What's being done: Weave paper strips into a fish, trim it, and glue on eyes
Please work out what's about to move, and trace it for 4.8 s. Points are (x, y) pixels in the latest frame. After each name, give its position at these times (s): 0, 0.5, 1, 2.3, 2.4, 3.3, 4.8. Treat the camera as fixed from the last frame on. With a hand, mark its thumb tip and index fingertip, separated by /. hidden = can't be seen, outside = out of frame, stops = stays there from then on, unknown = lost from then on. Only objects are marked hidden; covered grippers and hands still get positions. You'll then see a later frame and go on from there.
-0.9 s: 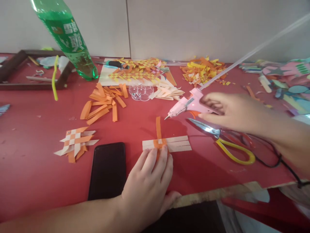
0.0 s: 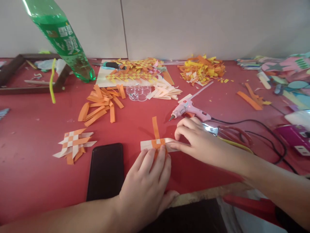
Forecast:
orange and cream paper strip weave with long ends: (159, 144) (160, 145) (159, 145) (162, 147) (163, 147) (162, 148) (161, 153)
left hand: (177, 192)/(170, 157) (177, 192)/(170, 157) (178, 193)/(171, 158) (177, 192)/(169, 158) (177, 192)/(170, 158) (178, 192)/(169, 158) (157, 144)/(151, 138)
right hand: (172, 143)/(180, 142) (173, 140)/(168, 130) (170, 139)/(165, 131) (167, 138)/(168, 141) (166, 138)/(167, 140) (175, 144)/(166, 147) (197, 115)/(196, 113)

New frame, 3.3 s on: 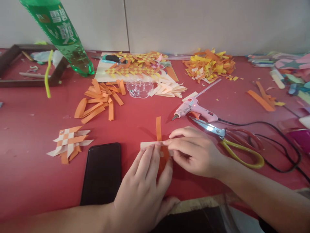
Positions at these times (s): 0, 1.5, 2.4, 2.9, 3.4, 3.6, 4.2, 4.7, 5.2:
pink hot glue gun: (191, 107) (192, 106) (213, 117) (223, 123) (211, 134) (205, 138) (196, 140) stops
orange and cream paper strip weave with long ends: (162, 150) (162, 155) (160, 155) (160, 156) (157, 132) (155, 130) (156, 132) stops
left hand: (178, 198)/(170, 161) (157, 146)/(151, 138) (155, 149)/(151, 145) (153, 144)/(154, 141) (147, 124)/(141, 124) (150, 126)/(140, 121) (150, 125)/(143, 122) (149, 125)/(144, 121) (150, 127)/(146, 123)
right hand: (177, 146)/(167, 149) (202, 114)/(200, 112) (196, 119)/(196, 115) (197, 122)/(196, 122) (189, 128)/(185, 123) (190, 136)/(185, 133) (190, 136)/(187, 136) (191, 137)/(191, 139) (191, 137)/(191, 140)

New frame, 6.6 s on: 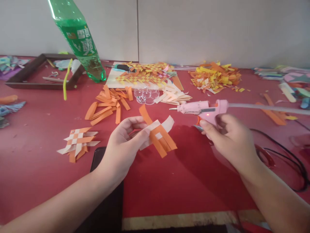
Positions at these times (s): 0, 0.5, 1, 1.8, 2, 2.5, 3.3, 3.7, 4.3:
pink hot glue gun: (206, 111) (192, 116) stops
orange and cream paper strip weave with long ends: (158, 135) (173, 154) (176, 166) (175, 167) (176, 165) (177, 148) (175, 150) (173, 146) (173, 156)
left hand: (150, 126)/(145, 123) (167, 143)/(158, 136) (174, 159)/(170, 148) (176, 153)/(171, 142) (175, 152)/(169, 140) (169, 143)/(163, 133) (171, 146)/(163, 137) (170, 142)/(162, 140) (171, 151)/(170, 145)
right hand: (201, 121)/(210, 126) (203, 123)/(205, 123) (182, 160)/(174, 156) (186, 161)/(176, 167) (194, 165)/(184, 166) (186, 148)/(202, 143) (184, 151)/(192, 144) (185, 148)/(192, 149) (184, 157)/(184, 145)

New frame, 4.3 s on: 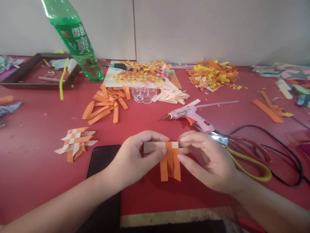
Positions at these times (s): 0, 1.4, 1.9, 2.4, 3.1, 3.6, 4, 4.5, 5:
left hand: (168, 149)/(167, 143) (170, 148)/(164, 149) (169, 153)/(168, 146) (167, 149)/(169, 146) (165, 148)/(164, 137) (165, 148)/(163, 137) (166, 148)/(165, 139) (162, 140)/(167, 138) (163, 142)/(165, 138)
right hand: (181, 155)/(181, 143) (178, 158)/(178, 150) (182, 149)/(188, 142) (183, 149)/(189, 141) (182, 151)/(179, 152) (183, 157)/(184, 146) (180, 154)/(175, 152) (180, 153)/(171, 151) (184, 142)/(183, 133)

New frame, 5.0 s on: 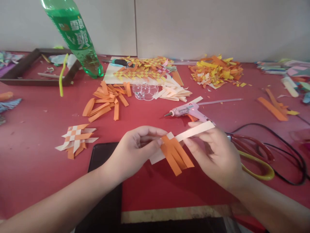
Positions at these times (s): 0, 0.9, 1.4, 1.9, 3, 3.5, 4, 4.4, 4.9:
orange and cream paper strip weave with long ends: (171, 148) (172, 149) (171, 156) (168, 148) (174, 143) (175, 143) (176, 142) (173, 143) (169, 137)
left hand: (165, 140)/(166, 135) (168, 146)/(168, 134) (179, 159)/(170, 154) (166, 139)/(153, 135) (170, 145)/(162, 134) (172, 143)/(170, 149) (174, 148)/(171, 150) (172, 148)/(168, 149) (169, 141)/(170, 142)
right hand: (186, 140)/(185, 131) (186, 158)/(177, 151) (175, 179)/(169, 162) unknown

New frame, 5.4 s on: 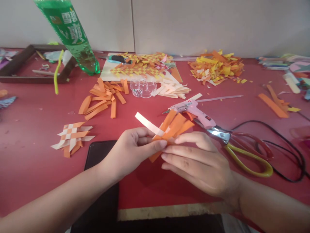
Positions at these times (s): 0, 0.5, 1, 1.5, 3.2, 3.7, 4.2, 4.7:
pink hot glue gun: (190, 107) (190, 107) (190, 107) (190, 107) (204, 138) (203, 140) stops
orange and cream paper strip weave with long ends: (168, 133) (172, 139) (173, 139) (171, 139) (158, 123) (158, 126) stops
left hand: (169, 142)/(168, 140) (172, 148)/(162, 141) (168, 139)/(163, 145) (161, 137)/(158, 144) (153, 128)/(155, 124) (153, 132)/(161, 128) (153, 131)/(159, 127) (153, 128)/(154, 125)
right hand: (169, 163)/(164, 160) (172, 149)/(176, 144) (170, 148)/(168, 146) (187, 138)/(183, 138) (193, 134)/(186, 135) unknown

